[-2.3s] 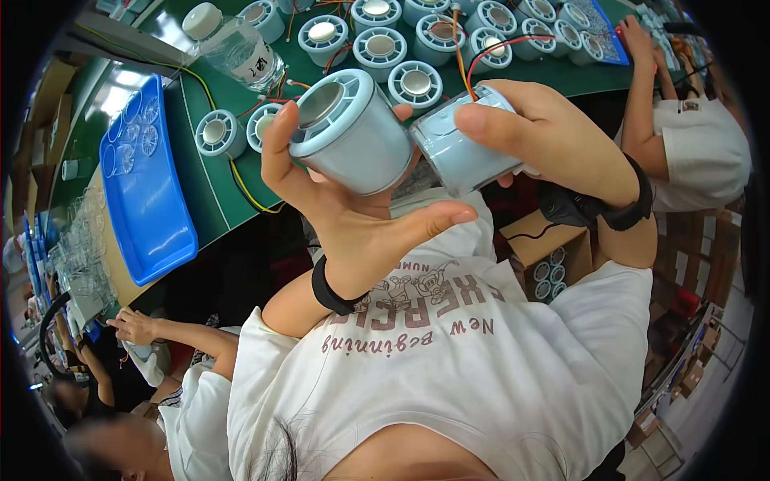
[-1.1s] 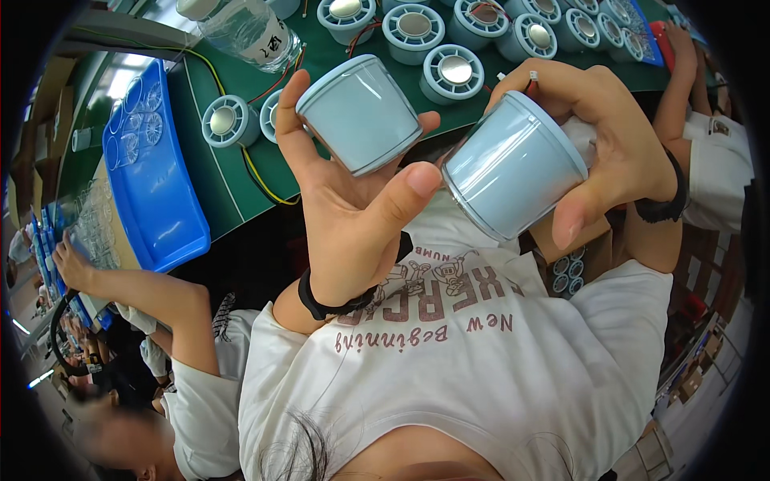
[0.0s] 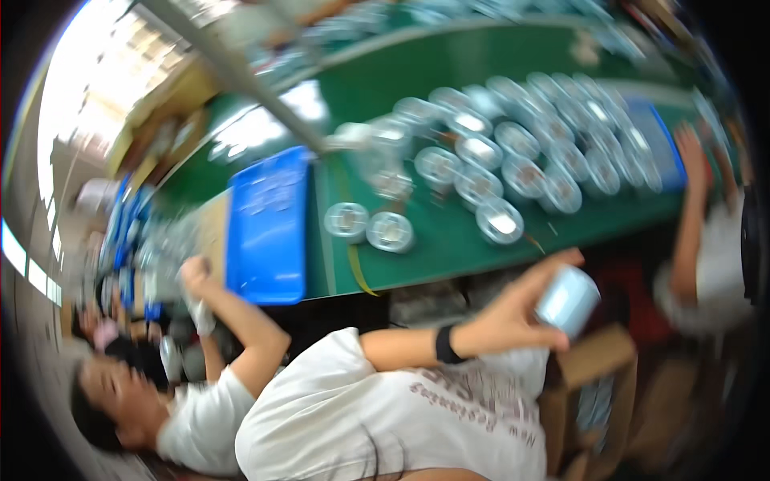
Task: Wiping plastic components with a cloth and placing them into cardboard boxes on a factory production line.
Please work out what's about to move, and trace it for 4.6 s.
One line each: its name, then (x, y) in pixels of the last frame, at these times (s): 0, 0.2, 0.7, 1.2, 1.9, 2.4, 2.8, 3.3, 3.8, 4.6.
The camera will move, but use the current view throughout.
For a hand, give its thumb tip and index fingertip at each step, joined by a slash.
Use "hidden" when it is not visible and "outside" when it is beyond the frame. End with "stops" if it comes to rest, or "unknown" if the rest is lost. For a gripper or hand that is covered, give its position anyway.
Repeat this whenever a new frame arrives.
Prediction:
light blue cylindrical component: (567, 301) (565, 298) (564, 389) (580, 446) hidden hidden hidden hidden hidden hidden
white wiping cloth: hidden hidden hidden hidden (633, 387) (521, 234) (474, 233) (492, 203) (472, 198) (500, 281)
light blue cylindrical component: (346, 222) (346, 222) (346, 222) (346, 222) (346, 222) (346, 222) (346, 222) (347, 229) (333, 233) (446, 272)
clear plastic cover: hidden hidden hidden hidden hidden hidden hidden hidden (345, 232) (451, 282)
left hand: (563, 349)/(572, 255) (565, 342)/(575, 249) (531, 393)/(593, 382) (538, 396)/(580, 378) (472, 303)/(498, 272) (207, 450)/(196, 433) (398, 255)/(402, 212) (351, 243)/(352, 204) (346, 247)/(323, 202) (423, 275)/(437, 221)
right hand: (599, 357)/(612, 351) (608, 288)/(618, 279) (551, 404)/(581, 366) (581, 444)/(591, 446) (632, 369)/(647, 347) (503, 240)/(495, 209) (481, 236)/(477, 219) (495, 204)/(494, 187) (478, 209)/(474, 187) (465, 302)/(456, 236)

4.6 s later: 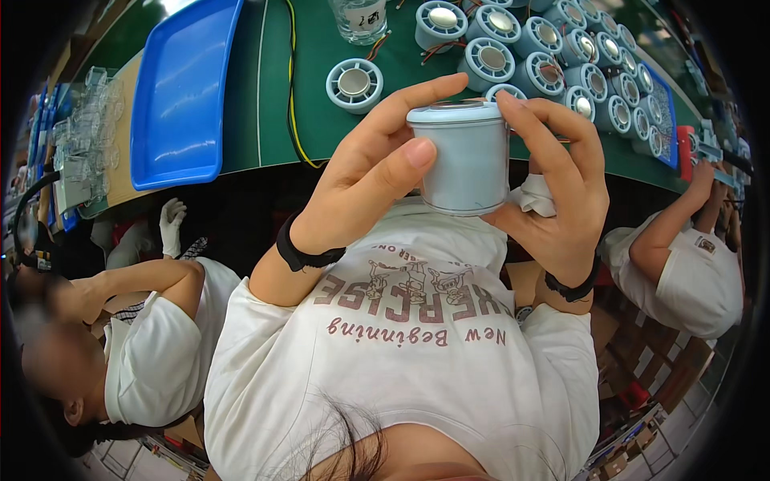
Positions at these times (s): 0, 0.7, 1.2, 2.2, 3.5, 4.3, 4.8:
white wiping cloth: (534, 195) (570, 228) (575, 184) (577, 196) (574, 197) (601, 224) (556, 149)
light blue cylindrical component: (461, 156) (543, 195) (572, 166) (578, 176) (574, 170) (567, 208) (498, 152)
clear plastic cover: (463, 172) (539, 204) hidden hidden hidden hidden (486, 168)
left hand: (443, 154)/(447, 80) (565, 187)/(555, 156) (594, 171)/(590, 170) (602, 176)/(592, 185) (593, 178)/(586, 180) (561, 236)/(578, 189) (496, 206)/(500, 113)
right hand: (464, 203)/(498, 109) (567, 229)/(579, 212) (569, 198)/(586, 188) (588, 194)/(575, 175) (584, 185)/(570, 172) (574, 214)/(587, 182) (520, 156)/(530, 121)

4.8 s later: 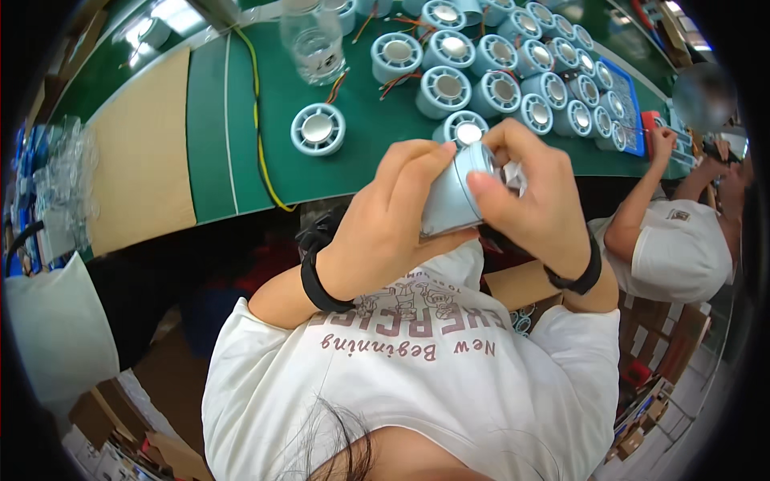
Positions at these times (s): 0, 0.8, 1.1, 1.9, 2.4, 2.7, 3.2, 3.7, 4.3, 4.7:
white wiping cloth: (514, 177) (430, 81) (402, 108) hidden hidden hidden hidden hidden hidden hidden
light blue cylindrical component: (458, 186) (379, 118) (360, 163) (350, 161) (317, 172) (147, 179) (151, 100) (156, 112) (132, 133) (146, 117)
clear plastic cover: (448, 204) (251, 141) (236, 141) (236, 141) (236, 141) (236, 141) (235, 112) hidden hidden hidden
left hand: (462, 235)/(456, 152) (282, 161)/(226, 114) (318, 189)/(233, 106) (370, 213)/(314, 114) (333, 205)/(287, 151) (178, 190)/(105, 196) (178, 103)/(119, 99) (186, 118)/(137, 104) (156, 122)/(109, 131) (170, 117)/(118, 118)
right hand: (479, 189)/(487, 152) (373, 101)/(393, 76) (346, 138)/(367, 117) (434, 288)/(443, 285) (610, 33)/(590, 12) (314, 144)/(288, 132) (267, 129)/(279, 113) (155, 41)/(160, 39) (154, 21)/(160, 22) outside

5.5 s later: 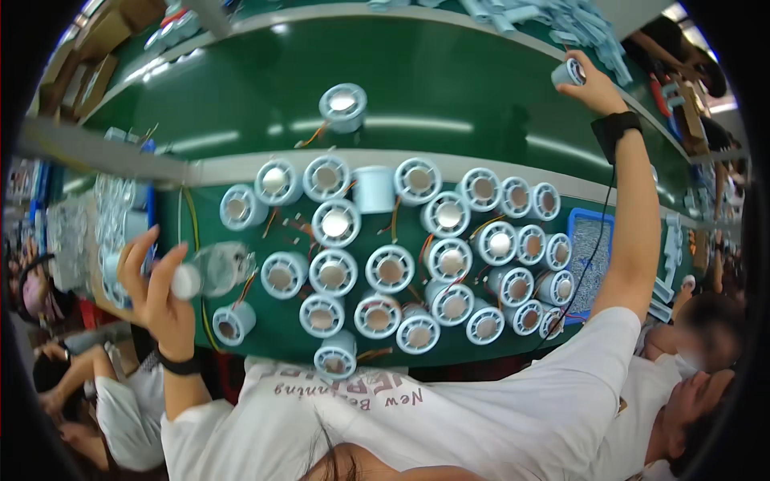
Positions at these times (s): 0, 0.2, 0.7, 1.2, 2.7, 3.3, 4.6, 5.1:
light blue cylindrical component: (568, 75) (500, 58) (179, 377) (160, 347) (195, 302) stops
light blue cylindrical component: (343, 107) (343, 107) (343, 107) (429, 103) (250, 345) (249, 375) hidden hidden
light blue cylindrical component: (544, 201) (544, 201) (544, 201) (544, 201) (544, 201) (544, 201) (546, 203) (554, 224)
left hand: (165, 273)/(173, 241) (167, 267)/(174, 234) (240, 397)/(148, 346) (146, 371)/(169, 319) (201, 361)/(143, 328) (250, 407)/(187, 385) (187, 359)/(185, 347) (197, 354)/(194, 344)
right hand: (567, 89)/(570, 57) (503, 75)/(495, 24) (199, 399)/(149, 332) (423, 111)/(403, 60) (262, 371)/(193, 362) (240, 436)/(231, 351) (556, 209)/(541, 161) (581, 226)/(574, 172)

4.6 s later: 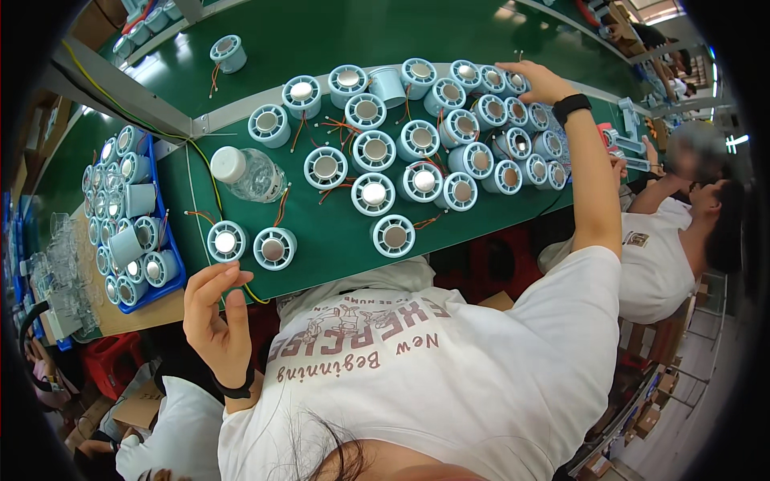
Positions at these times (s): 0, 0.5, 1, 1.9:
light blue cylindrical component: (514, 83) (531, 73) (365, 318) (253, 293)
left hand: (236, 287)/(232, 271) (246, 281)/(243, 263) (338, 323)/(380, 296) (176, 331)/(263, 206)
right hand: (521, 98)/(498, 64) (546, 89)/(527, 53) (409, 297)/(365, 276) (391, 220)/(377, 156)

